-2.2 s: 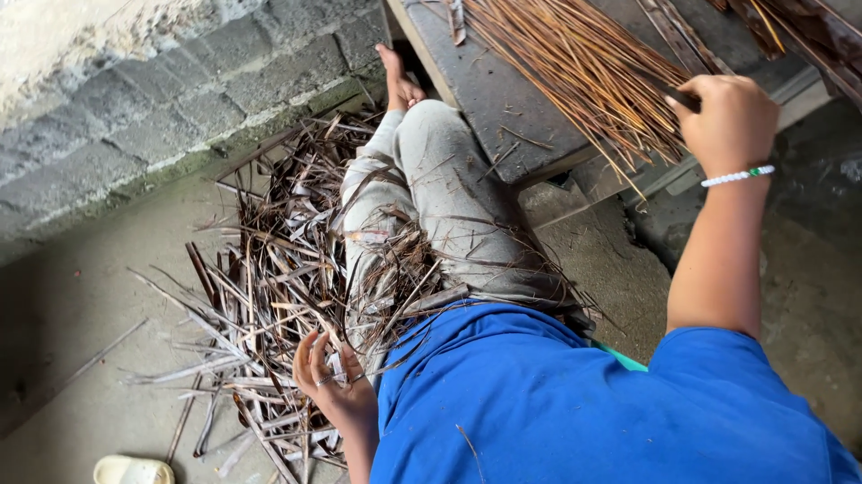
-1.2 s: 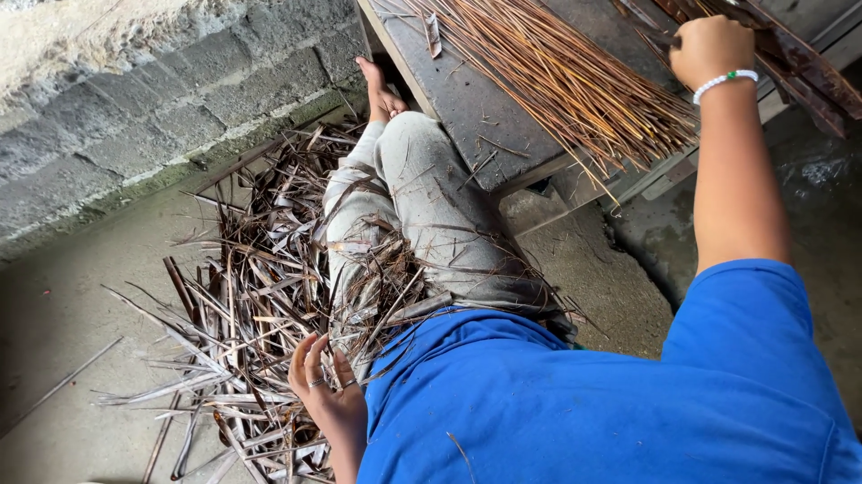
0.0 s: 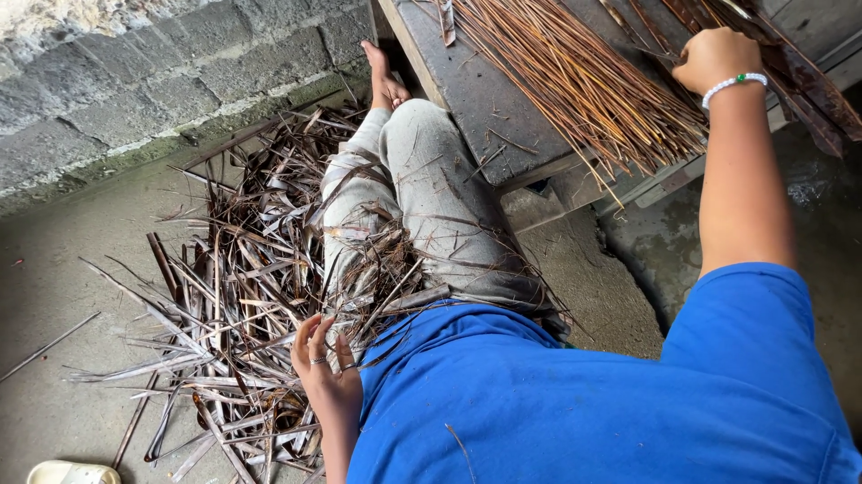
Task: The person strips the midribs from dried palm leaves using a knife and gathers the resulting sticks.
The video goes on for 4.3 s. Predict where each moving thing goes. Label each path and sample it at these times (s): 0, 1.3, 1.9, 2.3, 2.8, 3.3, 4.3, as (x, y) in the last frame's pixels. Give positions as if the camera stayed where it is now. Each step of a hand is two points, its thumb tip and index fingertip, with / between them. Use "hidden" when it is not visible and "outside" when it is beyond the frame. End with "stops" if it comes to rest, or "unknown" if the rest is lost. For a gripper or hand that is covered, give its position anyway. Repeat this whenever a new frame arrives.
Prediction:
dark-bladed knife: (663, 63) (359, 273) (363, 352) (373, 351) (376, 364) (369, 364) (358, 371)
dried palm leaf with midrib: (687, 19) (264, 261) (238, 246) (276, 241) (318, 250) (333, 231) (359, 229)
left hand: (343, 341)/(333, 319) (390, 347)/(383, 332) (332, 348)/(337, 346) (334, 349)/(346, 358) (339, 368)/(341, 368) (331, 361)/(326, 350) (329, 384)/(333, 381)
right hand: (678, 67)/(685, 63) (344, 292)/(341, 282) (367, 356)/(330, 333) (370, 350)/(333, 333) (365, 357)/(330, 343) (355, 355)/(325, 342) (345, 372)/(320, 360)

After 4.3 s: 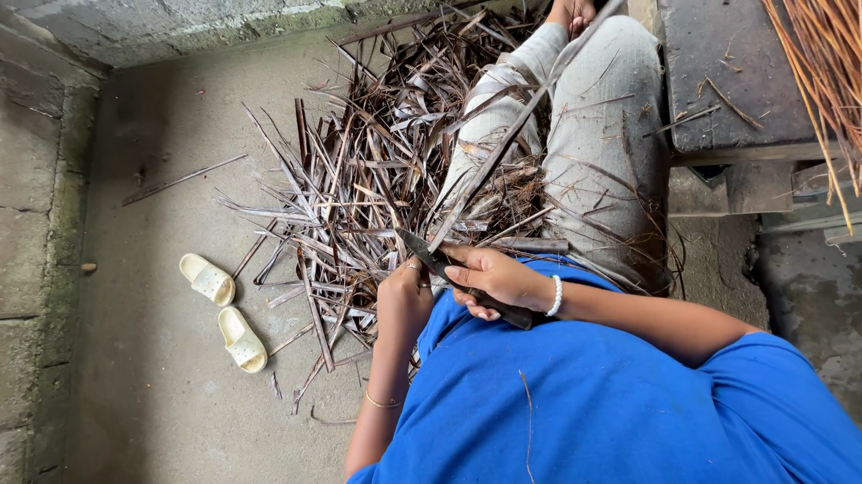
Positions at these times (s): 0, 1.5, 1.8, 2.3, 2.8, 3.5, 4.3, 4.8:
dark-bladed knife: (458, 276) (471, 181) (461, 199) (507, 132) (478, 245) (481, 263) (476, 271) (478, 262)
dried palm leaf with midrib: (512, 134) (426, 183) (410, 210) (336, 320) (413, 171) (470, 167) (470, 153) (537, 127)
left hand: (422, 277)/(426, 275) (294, 379)/(309, 361) (294, 394)/(294, 376) (300, 454)/(304, 437) (403, 258)/(417, 253) (441, 257)/(448, 234) (439, 264)/(438, 239) (444, 261)/(439, 242)
right hand: (448, 271)/(426, 252) (463, 179)/(446, 157) (452, 196)/(434, 175) (496, 132)/(496, 85) (472, 247)/(450, 224) (479, 267)/(445, 236) (472, 268)/(444, 238) (473, 260)/(441, 234)

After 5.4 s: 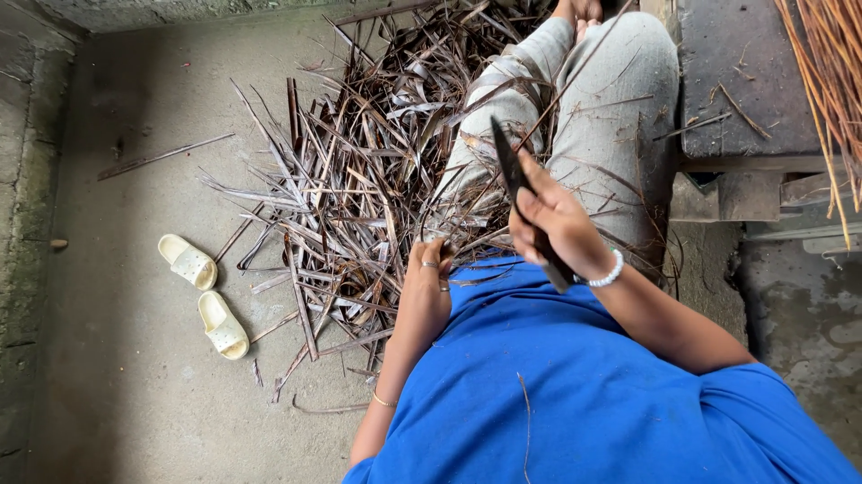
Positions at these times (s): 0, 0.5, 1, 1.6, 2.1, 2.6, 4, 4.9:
dark-bladed knife: (523, 195) (502, 235) (513, 230) (538, 201) (548, 195) (501, 246) (522, 216) (534, 209)
dried palm leaf with midrib: (539, 124) (535, 122) (512, 147) (519, 159) (523, 156) (547, 136) (557, 113) (533, 134)
left hand: (446, 259)/(443, 242) (443, 258)/(442, 245) (434, 264)/(448, 275) (416, 285)/(435, 286) (392, 295)/(416, 304) (389, 290)/(399, 277) (447, 233)/(458, 236) (430, 252)/(437, 247)
right hand: (519, 199)/(505, 157) (505, 227)/(480, 185) (511, 229)/(482, 185) (541, 201)/(516, 153) (548, 196)/(525, 150) (499, 243)/(470, 203) (520, 221)/(498, 167) (529, 209)/(509, 158)

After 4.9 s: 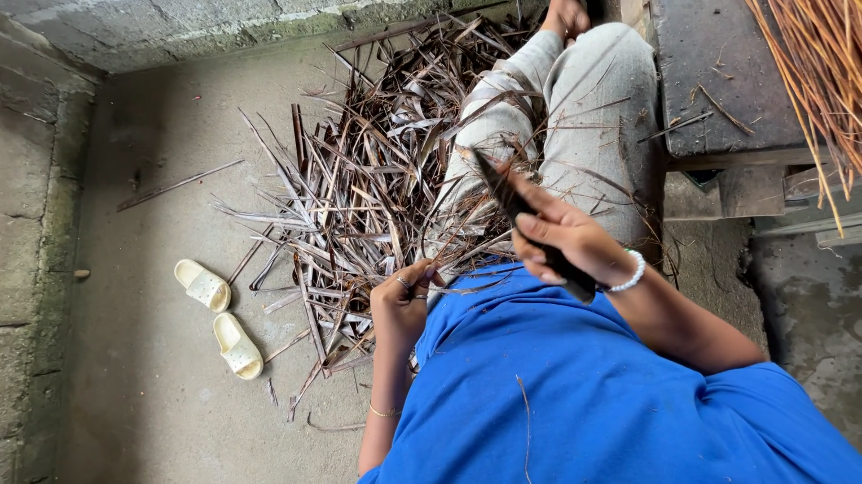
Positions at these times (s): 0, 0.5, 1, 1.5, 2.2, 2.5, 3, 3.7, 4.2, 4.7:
dark-bladed knife: (528, 222) (546, 192) (505, 250) (504, 252) (667, 129) (500, 252) (549, 199) (486, 278) (497, 263) (518, 238)
dried palm leaf with midrib: (523, 151) (525, 152) (526, 144) (510, 166) (503, 191) (504, 168) (531, 151) (506, 179) (503, 171) (520, 159)
left hand: (431, 269)/(438, 263) (405, 288)/(412, 283) (439, 259)/(442, 252) (424, 274)/(427, 268) (374, 292)/(377, 278) (440, 266)/(441, 258) (427, 285)/(433, 279) (440, 276)/(441, 266) (440, 281)/(444, 273) (433, 288)/(439, 280)
right hand: (522, 223)/(500, 174) (544, 194)/(529, 142) (503, 246)/(480, 204) (503, 248)/(476, 205) (656, 130)/(676, 71) (503, 258)/(474, 208) (552, 209)/(532, 151) (484, 279)/(451, 244) (497, 271)/(463, 229) (521, 241)/(489, 197)

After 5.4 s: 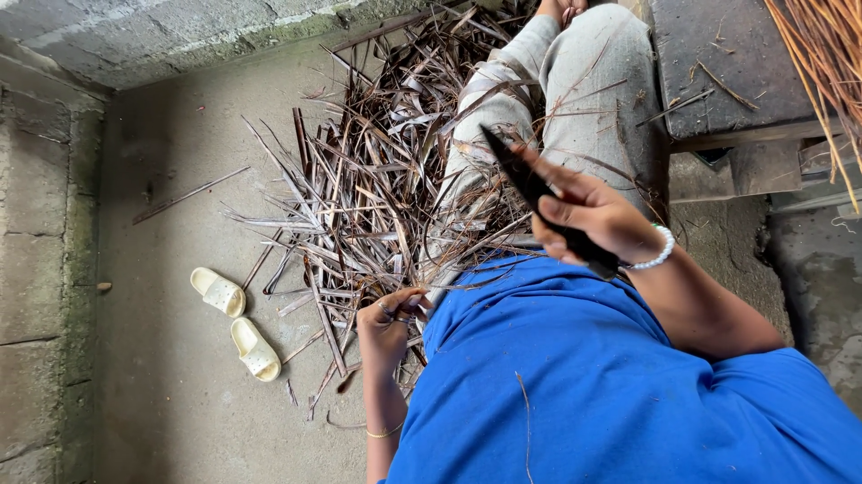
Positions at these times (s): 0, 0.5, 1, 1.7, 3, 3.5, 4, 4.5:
dark-bladed knife: (543, 199) (533, 213) (571, 174) (587, 166) (504, 244) (527, 208) (497, 248) (510, 226)
dried palm leaf with midrib: (519, 155) (515, 155) (507, 168) (237, 370) (494, 191) (481, 208) (457, 247) (450, 245)
left hand: (416, 296)/(423, 292) (402, 298)/(407, 294) (393, 302)/(398, 299) (260, 329)/(267, 332) (446, 267)/(430, 241) (442, 271)/(455, 280) (452, 270)/(466, 272) (445, 275)/(452, 277)
right hand: (548, 202)/(521, 147) (537, 218)/(508, 166) (570, 175)/(550, 116) (592, 179)/(572, 104) (504, 239)/(473, 206) (528, 213)/(501, 173) (501, 254)/(465, 224) (513, 220)/(486, 193)

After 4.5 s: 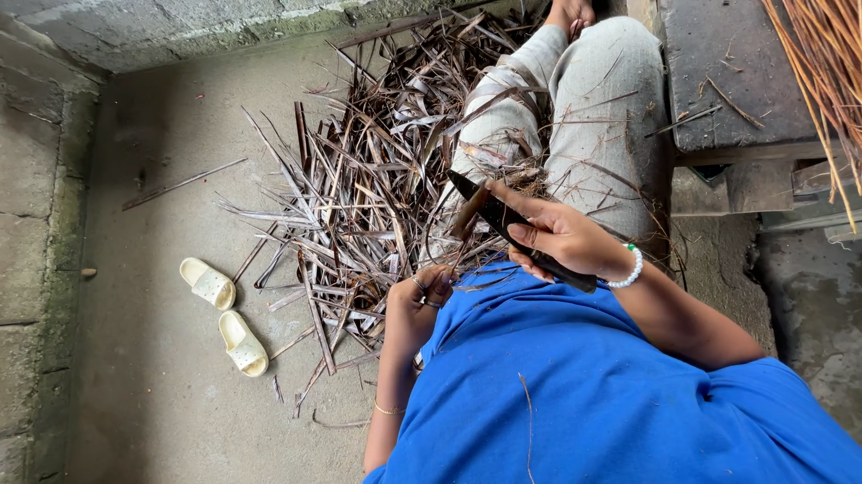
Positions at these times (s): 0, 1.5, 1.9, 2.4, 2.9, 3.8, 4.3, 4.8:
dark-bladed knife: (516, 229) (499, 262) (514, 250) (500, 231) (493, 261) (555, 177) (529, 212) outside
dried palm leaf with midrib: (455, 245) (451, 248) (454, 249) (451, 250) (451, 251) (456, 266) (515, 226) outside
left hand: (448, 274)/(455, 276) (452, 263)/(454, 267) (449, 264)/(454, 265) (446, 267)/(455, 271) (442, 266)/(454, 275) (454, 271)/(462, 280) (459, 263)/(450, 243) (437, 249)/(419, 227)
right hand: (520, 222)/(494, 194) (490, 266)/(459, 236) (492, 255)/(463, 227) (496, 236)/(476, 208) (487, 261)/(467, 231) (546, 206)/(548, 142) (568, 208)/(552, 203) outside

